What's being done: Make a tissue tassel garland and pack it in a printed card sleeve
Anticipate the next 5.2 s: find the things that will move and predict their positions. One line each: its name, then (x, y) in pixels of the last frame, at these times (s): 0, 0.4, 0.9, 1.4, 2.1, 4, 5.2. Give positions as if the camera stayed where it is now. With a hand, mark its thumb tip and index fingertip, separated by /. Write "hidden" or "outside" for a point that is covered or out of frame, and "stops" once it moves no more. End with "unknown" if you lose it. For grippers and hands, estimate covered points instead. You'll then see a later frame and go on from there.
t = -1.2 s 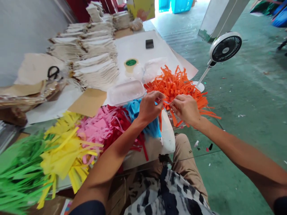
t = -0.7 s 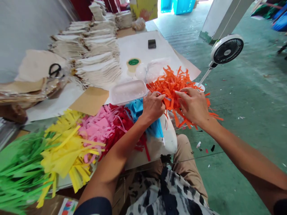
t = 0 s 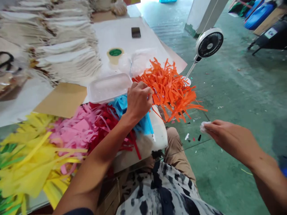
orange fringed tissue sheet: hidden hidden hidden hidden (163, 97) (217, 86) (158, 164)
left hand: (150, 93)/(152, 95) (151, 96)/(153, 98) (149, 96)/(152, 97) (151, 97)/(153, 99) (154, 94)/(154, 96) (123, 87)/(133, 82) (124, 158)/(130, 152)

